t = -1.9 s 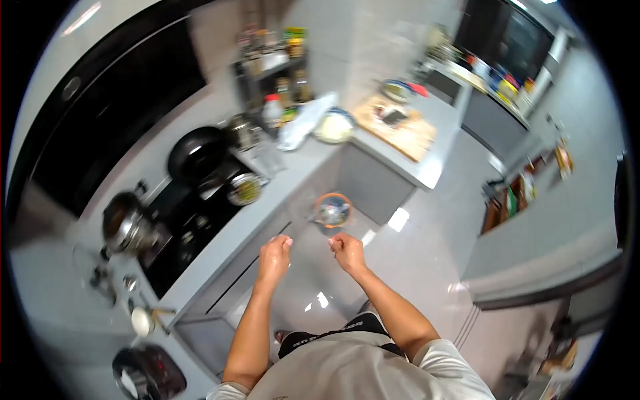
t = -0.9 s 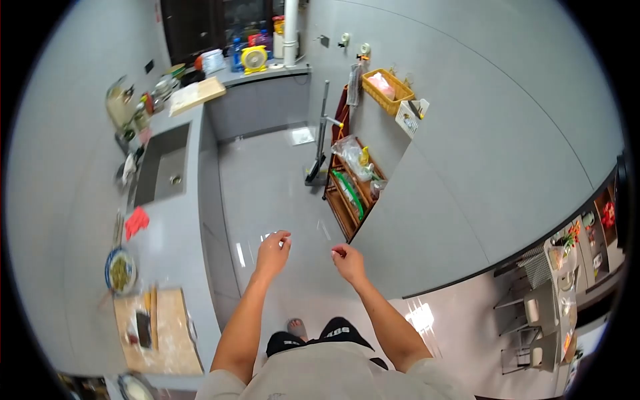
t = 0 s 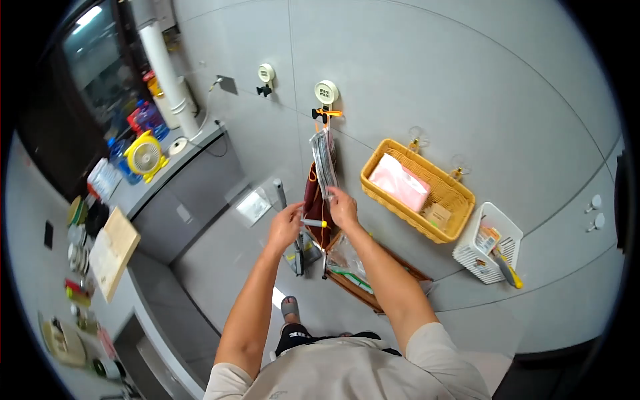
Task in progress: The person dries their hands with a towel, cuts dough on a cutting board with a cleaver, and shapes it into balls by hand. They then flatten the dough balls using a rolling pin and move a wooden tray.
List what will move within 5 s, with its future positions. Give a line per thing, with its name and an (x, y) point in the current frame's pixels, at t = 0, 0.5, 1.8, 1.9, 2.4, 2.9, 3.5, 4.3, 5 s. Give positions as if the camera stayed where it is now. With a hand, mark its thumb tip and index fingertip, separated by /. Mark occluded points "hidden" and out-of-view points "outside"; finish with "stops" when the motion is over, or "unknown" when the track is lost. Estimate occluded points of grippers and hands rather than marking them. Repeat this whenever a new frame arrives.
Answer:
grey patterned hand towel: (322, 160) (326, 162) (330, 149) stops
left hand: (300, 211)/(304, 203) (316, 150)/(322, 153) (205, 234)/(208, 230) (188, 279)/(189, 275) outside unknown
right hand: (328, 200)/(327, 190) (322, 170)/(325, 174) (245, 241)/(242, 226) (223, 269)/(216, 259) outside outside unknown

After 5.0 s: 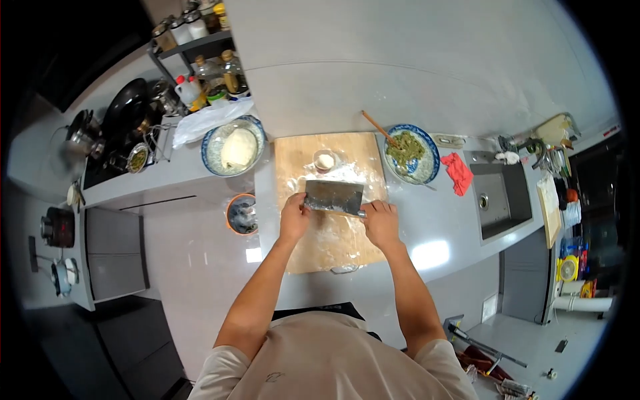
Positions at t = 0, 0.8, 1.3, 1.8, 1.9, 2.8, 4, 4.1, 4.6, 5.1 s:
cleaver with wooden handle: (336, 197) (243, 147) (245, 146) (238, 146) (241, 149) (229, 146) (321, 200) (345, 201) (368, 183) (368, 185)
left hand: (307, 206)/(306, 194) (232, 159)/(218, 147) (228, 156)/(226, 144) (230, 160)/(227, 146) (228, 160)/(225, 148) (221, 164)/(221, 153) (262, 194)/(262, 177) (286, 201)/(289, 187) (286, 205)/(290, 194) (213, 178)/(206, 166)
right hand: (364, 220)/(363, 211) (249, 160)/(257, 161) (248, 152)/(255, 157) (238, 144)/(240, 137) (241, 143)/(243, 136) (226, 143)/(226, 143) (330, 231)/(336, 221) (355, 235)/(361, 224) (384, 205)/(380, 196) (233, 164)/(220, 157)

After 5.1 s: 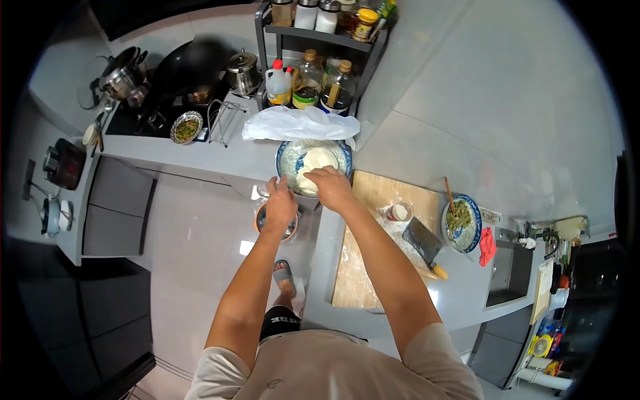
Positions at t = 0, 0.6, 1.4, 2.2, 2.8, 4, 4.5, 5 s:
wooden rolling pin: (399, 261) (399, 261) (399, 261) (399, 261) (399, 261) (420, 267) (457, 268) (484, 283)
cut piece of dough: (309, 183) (320, 180) (387, 261) (386, 280) hidden (401, 277) (397, 278) (399, 284)
white plastic bag: (300, 124) (300, 124) (300, 124) (300, 124) (304, 124) (314, 160) stops
left hand: (289, 192)/(283, 177) (291, 186)/(281, 169) (368, 261)/(376, 253) (362, 272)/(368, 263) (286, 145)/(286, 118) (390, 270)/(397, 260) (398, 280)/(392, 263) (401, 273)/(398, 268)
right hand: (321, 189)/(308, 175) (321, 188)/(314, 174) (390, 269)/(400, 252) (394, 278)/(396, 268) (332, 140)/(328, 119) (418, 275)/(419, 267) (436, 263)/(437, 254) (399, 288)/(402, 275)

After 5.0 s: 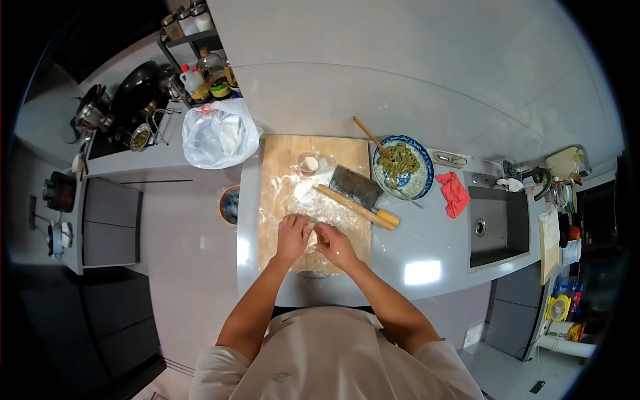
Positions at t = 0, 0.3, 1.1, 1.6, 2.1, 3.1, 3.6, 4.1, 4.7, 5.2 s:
cut piece of dough: (312, 238) (307, 215) (313, 231) (305, 235) (305, 235) (305, 235) (305, 235) (305, 235) (300, 236) (296, 228)
small flour cup: (309, 164) (309, 164) (309, 164) (309, 166) (301, 198) (299, 198) (293, 193) (302, 154) stops
left hand: (313, 226)/(310, 221) (301, 197)/(305, 202) (305, 208)/(300, 209) (294, 201)/(286, 182) (290, 208)/(299, 187) (285, 212)/(288, 190) (295, 209)/(288, 184) (297, 219)/(296, 207) (286, 226)/(287, 223) (287, 209)/(292, 211)
right hand: (314, 243)/(315, 228) (322, 216)/(320, 207) (331, 233)/(326, 219) (316, 177)/(313, 169) (327, 203)/(324, 195) (327, 203)/(323, 195) (306, 194)/(306, 189) (312, 162)/(313, 161) (309, 239)/(308, 226) (301, 227)/(301, 216)

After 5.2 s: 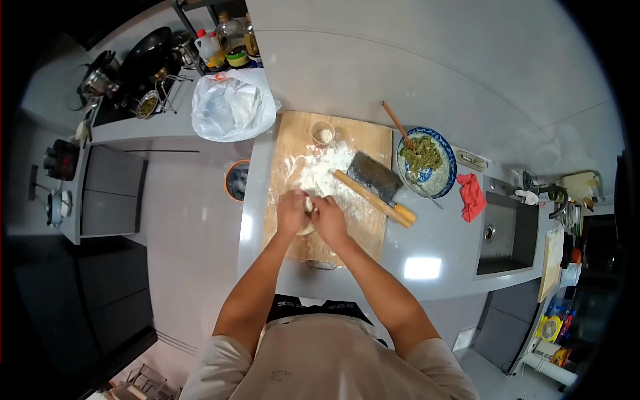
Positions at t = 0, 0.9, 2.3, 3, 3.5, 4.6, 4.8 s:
cut piece of dough: (307, 214) (314, 220) (332, 217) (330, 232) (320, 240) (318, 235) (314, 224)
left hand: (300, 193)/(305, 195) (311, 202)/(306, 202) (330, 220)/(322, 209) (326, 207)/(324, 215) (317, 223)/(315, 220) (311, 216)/(309, 217) (309, 203)/(306, 206)
right hand: (314, 214)/(314, 202) (318, 227)/(322, 215) (343, 219)/(343, 207) (340, 228)/(340, 220) (340, 225)/(339, 205) (323, 244)/(323, 230) (319, 224)/(321, 216)

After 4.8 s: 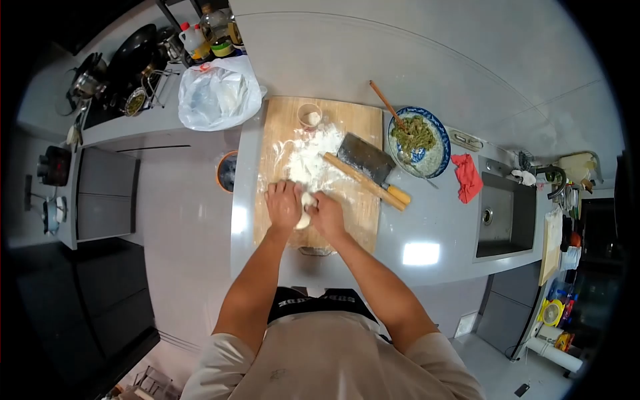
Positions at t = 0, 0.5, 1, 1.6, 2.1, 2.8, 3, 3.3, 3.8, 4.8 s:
cut piece of dough: (305, 209) (301, 203) (301, 204) (302, 200) (301, 198) (303, 223) (304, 208) (296, 223) (281, 207) (271, 223)
left hand: (298, 188)/(296, 190) (294, 184)/(290, 187) (291, 186)/(288, 188) (291, 182)/(295, 186) (291, 180)/(288, 182) (292, 199)/(296, 207) (294, 186)/(291, 187) (285, 201)/(287, 208) (256, 182)/(249, 169) (269, 224)/(262, 213)
right hand: (310, 208)/(312, 200) (305, 207)/(308, 194) (305, 208)/(309, 201) (310, 207)/(312, 196) (309, 203)/(309, 194) (304, 235)/(303, 218) (305, 214)/(308, 199) (300, 231)/(298, 216) (286, 166)/(280, 145) (292, 199)/(278, 192)

